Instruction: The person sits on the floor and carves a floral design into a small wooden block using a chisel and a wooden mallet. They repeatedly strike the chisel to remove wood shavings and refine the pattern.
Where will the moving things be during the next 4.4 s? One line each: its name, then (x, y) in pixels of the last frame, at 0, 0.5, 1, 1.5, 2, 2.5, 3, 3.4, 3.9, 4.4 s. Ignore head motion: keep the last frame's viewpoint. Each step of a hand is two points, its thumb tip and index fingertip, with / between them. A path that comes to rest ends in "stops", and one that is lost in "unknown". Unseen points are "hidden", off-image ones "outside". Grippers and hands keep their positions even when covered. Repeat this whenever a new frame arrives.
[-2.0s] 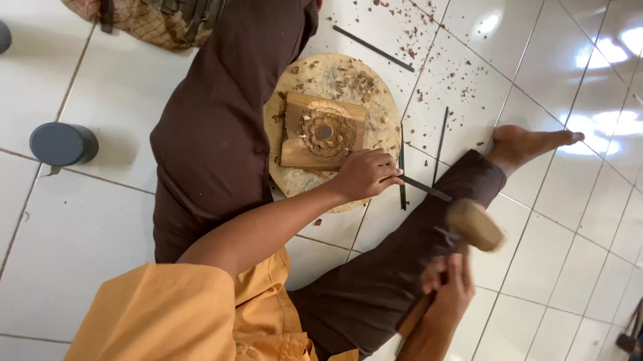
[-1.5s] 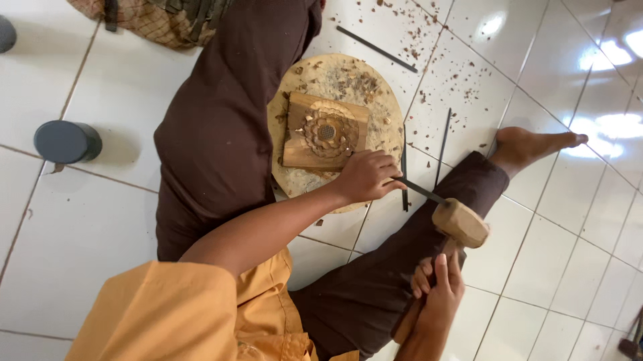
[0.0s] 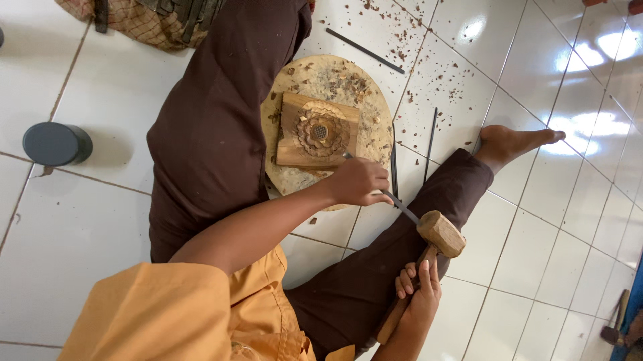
dark metal chisel: (389, 196) (381, 198) (377, 203) (370, 203) (377, 198) (371, 198) (369, 150) (352, 130) (346, 113) (345, 144)
wooden mallet: (431, 253) (429, 252) (429, 252) (402, 288) (418, 286) (407, 282) (400, 280) (398, 278) (397, 276) (395, 273)
left hand: (392, 205)/(379, 190) (382, 209)/(372, 193) (379, 213)/(367, 197) (370, 216)/(361, 195) (377, 209)/(365, 189) (370, 209)/(359, 189) (369, 162)/(362, 150) (339, 131)/(333, 134) (341, 139)/(336, 117) (341, 154)/(339, 138)
right hand: (423, 261)/(422, 258) (421, 260)/(421, 263) (421, 261)/(423, 256) (389, 300)/(405, 283) (403, 295)/(413, 280) (398, 293)/(405, 273) (388, 291)/(397, 273) (387, 289)/(392, 275) (387, 286)/(394, 268) (385, 283)/(394, 266)

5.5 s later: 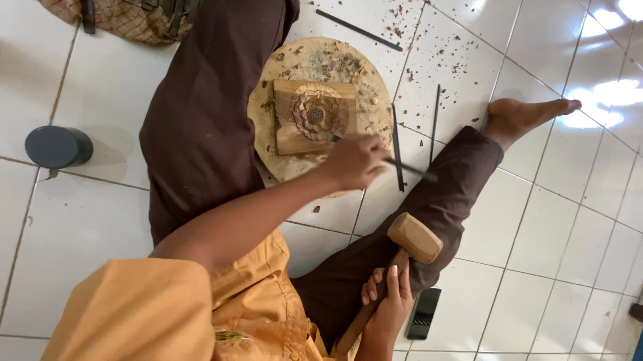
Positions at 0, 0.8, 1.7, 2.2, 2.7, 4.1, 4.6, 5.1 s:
wooden mallet: (402, 258) (400, 258) (429, 255) (451, 232) (461, 218) (446, 234) (441, 235) (448, 223)
left hand: (388, 168)/(389, 159) (396, 175)/(399, 168) (396, 173)/(396, 167) (396, 168)/(397, 159) (394, 162)/(397, 153) (393, 171)/(395, 162) (394, 170)/(393, 160) (394, 166)/(395, 156)
right hand: (393, 267)/(403, 248) (390, 267)/(397, 252) (416, 261)/(418, 252) (440, 244)/(438, 233) (451, 229)/(451, 225) (440, 241)/(438, 250) (434, 242)/(433, 242) (436, 235)/(437, 232)

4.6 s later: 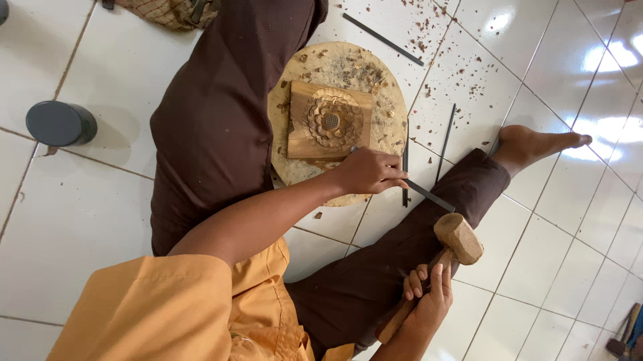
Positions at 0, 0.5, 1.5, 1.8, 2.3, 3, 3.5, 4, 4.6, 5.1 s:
dark metal chisel: (409, 183) (409, 178) (409, 169) (408, 171) (408, 167) (411, 160) (410, 168) (397, 153) (356, 76) (358, 119)
wooden mallet: (445, 258) (455, 248) (459, 235) (463, 239) (463, 231) (467, 213) (460, 232) (451, 253) stops
left hand: (406, 187)/(406, 177) (406, 183)/(408, 173) (405, 173)/(407, 164) (407, 176)/(405, 168) (404, 170)/(404, 162) (402, 161)/(407, 152) (404, 168)/(405, 161) (391, 150)/(389, 159) (341, 98)/(346, 80) (350, 143)/(348, 125)
right hand: (437, 264)/(436, 264) (442, 259)/(443, 256) (449, 247)/(450, 228) (453, 250)/(462, 231) (454, 241)/(450, 232) (459, 223)/(455, 222) (453, 238)/(452, 237) (445, 262)/(446, 248) (446, 257)/(446, 247) (444, 256)/(446, 247)

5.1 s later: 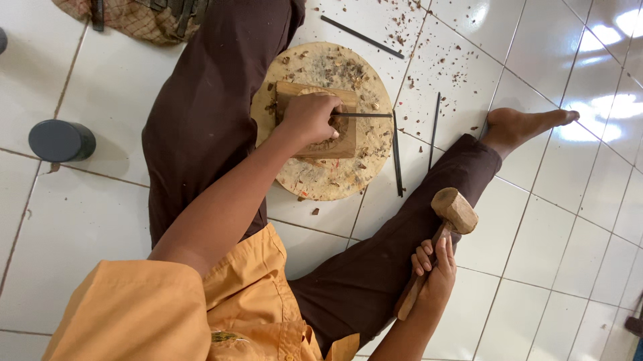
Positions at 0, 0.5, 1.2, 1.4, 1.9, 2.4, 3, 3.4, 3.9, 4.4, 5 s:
dark metal chisel: (344, 114) (392, 179) (395, 169) (391, 166) (388, 173) (395, 171) (389, 180) (379, 185) (376, 184) (380, 185) (374, 163)
wooden mallet: (444, 232) (446, 231) (447, 234) (459, 241) (427, 236) (452, 254) (428, 261) (412, 260) (419, 267) stops
left hand: (339, 138)/(335, 121) (390, 180)/(382, 174) (393, 175)/(389, 166) (393, 171)/(380, 166) (388, 178)/(374, 169) (395, 177)/(391, 169) (389, 187)/(378, 178) (380, 193)/(369, 180) (379, 194)/(367, 180) (382, 195)/(372, 182) (376, 167)/(370, 162)
right hand: (440, 239)/(441, 230) (441, 239)/(443, 229) (436, 241)/(436, 236) (444, 249)/(444, 252) (418, 246)/(424, 227) (439, 262)/(439, 254) (412, 269)/(413, 261) (398, 270)/(405, 255) (406, 273)/(416, 260) (412, 272)/(417, 262) (407, 270)/(416, 261)

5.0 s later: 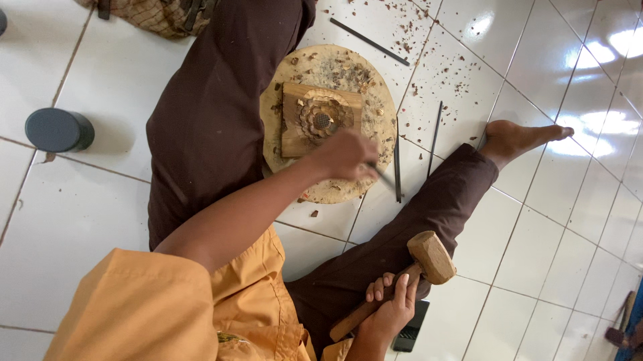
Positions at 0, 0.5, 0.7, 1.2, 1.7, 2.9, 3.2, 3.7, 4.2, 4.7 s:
dark metal chisel: (374, 167) (348, 119) (349, 113) (353, 111) (349, 137) (394, 183) (396, 185) (396, 187) (395, 188) (397, 183)
wooden mallet: (415, 271) (414, 269) (413, 269) (413, 267) (412, 266) (413, 265) (412, 266) (413, 265) (424, 268) (446, 253)
left hand: (376, 172)/(370, 167) (346, 133)/(338, 123) (340, 122)/(342, 113) (360, 119)/(339, 115) (334, 137)/(337, 137) (400, 192)/(391, 183) (401, 193)/(391, 185) (399, 195)/(387, 188) (396, 196)/(389, 185) (397, 189)/(390, 178)
right hand: (402, 275)/(411, 267) (403, 275)/(411, 266) (403, 275)/(417, 262) (402, 271)/(406, 265) (402, 271)/(409, 259) (402, 269)/(413, 259) (401, 270)/(408, 262) (402, 270)/(410, 261) (411, 273)/(405, 273) (435, 260)/(435, 254)

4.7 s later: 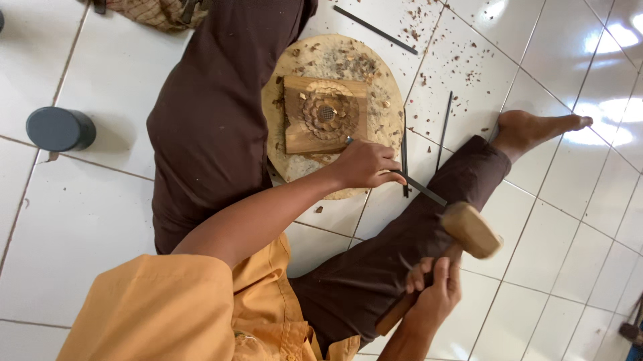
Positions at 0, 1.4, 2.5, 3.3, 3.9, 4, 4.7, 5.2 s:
dark metal chisel: (404, 178) (395, 193) (395, 190) (388, 189) (388, 197) (389, 196) (384, 195) (379, 196)
wooden mallet: (454, 251) (439, 263) (438, 279) (436, 276) (433, 281) (432, 280) (422, 274) (419, 280)
left hand: (404, 184)/(396, 173) (395, 201)/(388, 190) (395, 198)/(385, 187) (388, 198)/(378, 185) (390, 208)/(377, 193) (391, 207)/(379, 194) (385, 205)/(372, 189) (381, 208)/(363, 188)
right hand: (442, 258)/(442, 251) (432, 269)/(426, 284) (422, 281)/(421, 283) (422, 280)/(417, 289) (426, 287)/(429, 275) (424, 286)/(426, 274) (410, 284)/(420, 266) (407, 286)/(400, 295)

